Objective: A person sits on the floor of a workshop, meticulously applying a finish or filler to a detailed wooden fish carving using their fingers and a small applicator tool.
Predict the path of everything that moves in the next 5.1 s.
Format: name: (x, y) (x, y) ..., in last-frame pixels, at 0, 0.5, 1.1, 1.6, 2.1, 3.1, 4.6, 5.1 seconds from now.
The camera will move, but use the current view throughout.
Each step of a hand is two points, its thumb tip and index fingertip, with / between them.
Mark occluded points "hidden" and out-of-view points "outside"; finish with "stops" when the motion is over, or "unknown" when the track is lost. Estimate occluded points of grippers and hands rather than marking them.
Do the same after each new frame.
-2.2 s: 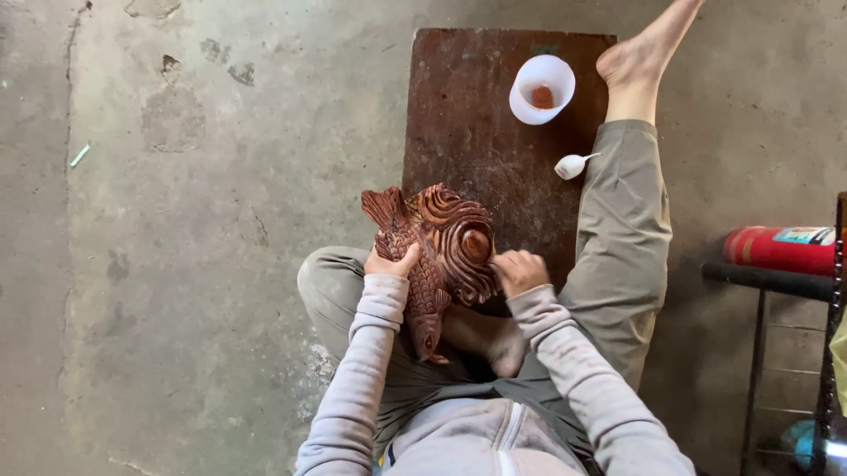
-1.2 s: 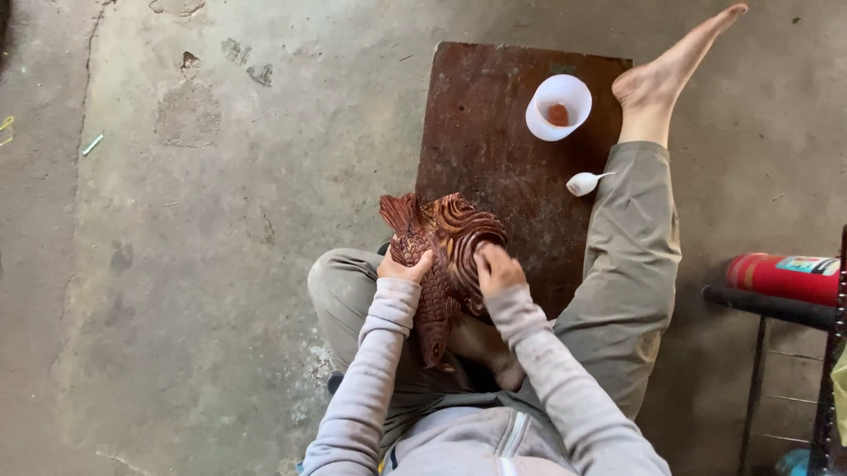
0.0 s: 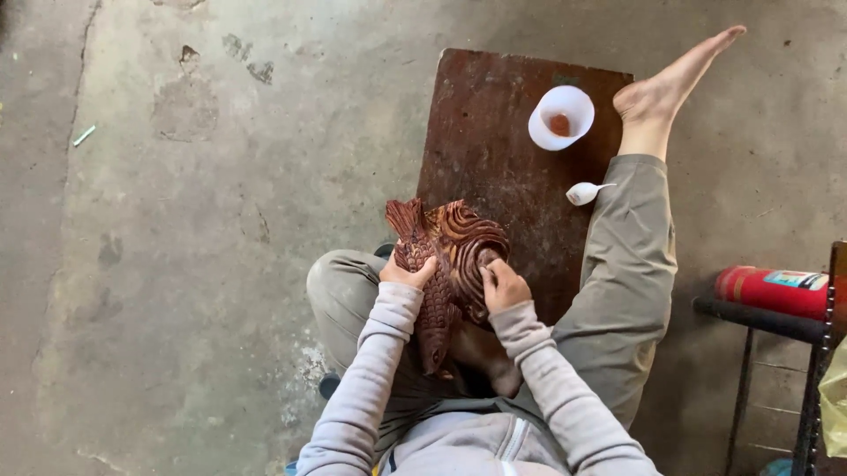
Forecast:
small folded sandpaper piece: (490, 272) (504, 259) (510, 269) (500, 270) (494, 258) (486, 257) (494, 281) (490, 266)
right hand: (479, 271)/(488, 278) (490, 254)/(498, 258) (494, 262)/(504, 263) (495, 268)/(496, 265) (496, 259)/(493, 258) (497, 259)/(484, 248) (491, 284)/(484, 266) (495, 265)/(484, 249)

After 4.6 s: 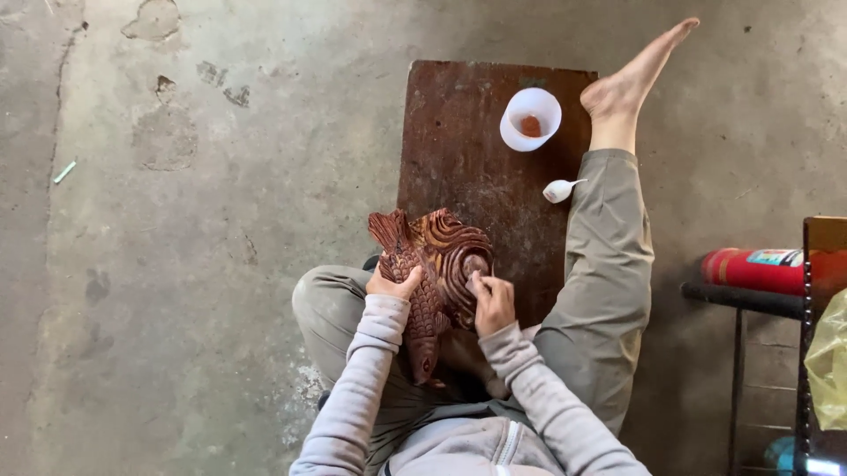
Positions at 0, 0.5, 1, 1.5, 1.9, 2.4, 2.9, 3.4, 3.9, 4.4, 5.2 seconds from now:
small folded sandpaper piece: (482, 284) (477, 269) (467, 266) (486, 277) (472, 262) (485, 272) (494, 273) (492, 277) (486, 270) (502, 272) (458, 292)
right hand: (478, 287)/(471, 270) (481, 269)/(469, 253) (470, 265)/(464, 256) (488, 282)/(483, 267) (477, 262)/(470, 252) (481, 275)/(474, 263) (489, 271)/(487, 263) (491, 275)/(480, 272) (484, 272)/(485, 271) (502, 262)/(499, 265) (443, 292)/(451, 290)

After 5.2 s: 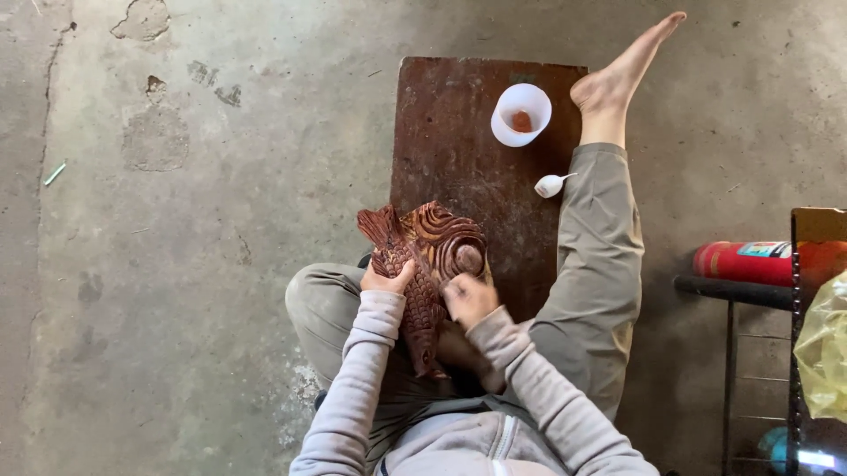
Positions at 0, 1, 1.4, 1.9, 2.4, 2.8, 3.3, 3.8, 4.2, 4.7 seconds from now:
wooden fish carving: (423, 272) (430, 274) (436, 269) (432, 281) (404, 248) (408, 247) (411, 272) (412, 284) stops
left hand: (417, 264)/(383, 247) (415, 266)/(388, 254) (420, 265)/(402, 249) (418, 270)/(396, 256) (395, 242)/(402, 238) (390, 229)/(392, 235) (398, 266)/(381, 257) (403, 273)/(383, 260) (410, 276)/(379, 257) (410, 276)/(379, 257)
right hand: (439, 290)/(447, 288) (475, 250)/(476, 261) (689, 29)/(675, 29) (547, 134)/(586, 122) (453, 269)/(449, 270) (452, 272)/(452, 270) (452, 271)/(448, 267) (451, 286)/(444, 273) (458, 289)/(446, 278) (462, 282)/(450, 273)

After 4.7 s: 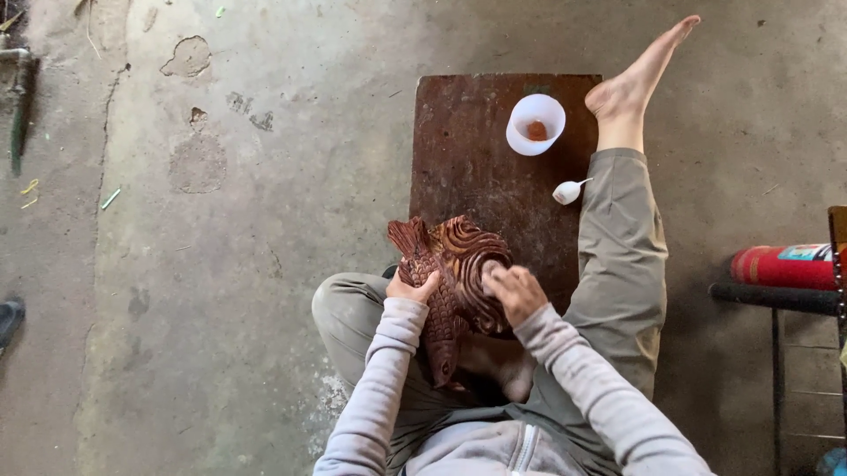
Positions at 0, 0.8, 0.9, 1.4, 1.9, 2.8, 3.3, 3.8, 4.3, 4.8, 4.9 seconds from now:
small folded sandpaper piece: hidden hidden hidden hidden hidden hidden hidden (508, 262) (497, 279) (501, 290) (503, 283)
right hand: (495, 280)/(482, 271) (498, 290)/(483, 276) (498, 276)/(485, 261) (495, 274)/(484, 260) (495, 289)/(482, 275) (746, 106)/(779, 59) (636, 57)/(638, 50) (492, 258)/(504, 260) (487, 275)/(500, 278) stops

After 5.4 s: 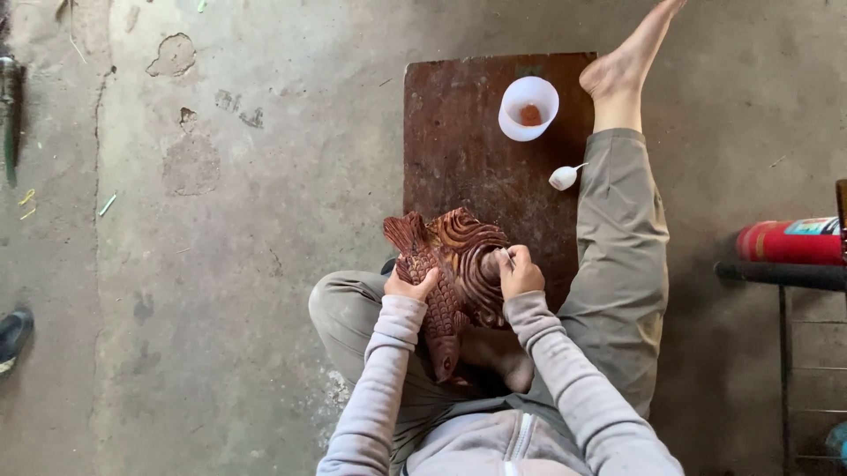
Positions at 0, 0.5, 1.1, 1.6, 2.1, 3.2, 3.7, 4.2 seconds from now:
small folded sandpaper piece: (508, 258) (533, 272) (509, 266) (516, 288) (471, 280) (491, 242) (466, 271) (466, 274)
right hand: (498, 257)/(509, 259) (520, 267)/(529, 260) (499, 263)/(502, 255) (507, 282)/(507, 276) (460, 276)/(471, 272) (480, 242)/(491, 241) (456, 266)/(467, 270) (459, 270)/(472, 272)

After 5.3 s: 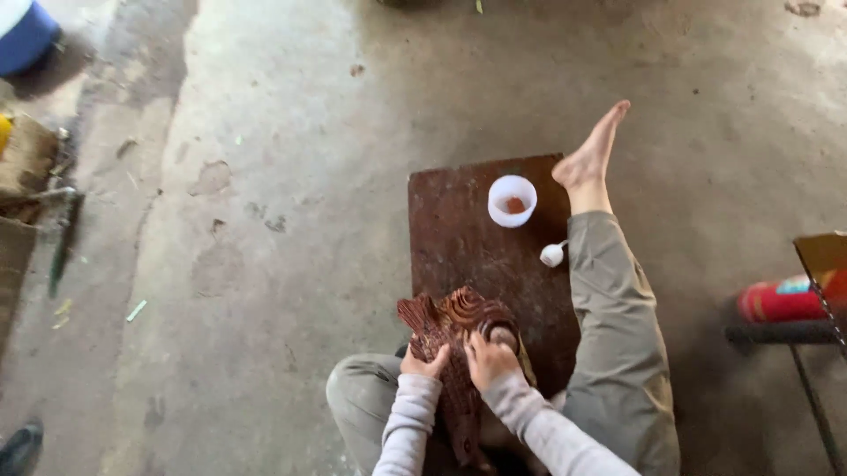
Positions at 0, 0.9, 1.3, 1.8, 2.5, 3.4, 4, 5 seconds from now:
right hand: (467, 344)/(472, 341) (465, 341)/(473, 342) (459, 344)/(470, 348) (459, 331)/(470, 336) (468, 353)/(478, 357) (484, 330)/(485, 330) (489, 327)/(486, 333) (480, 336)/(477, 338)

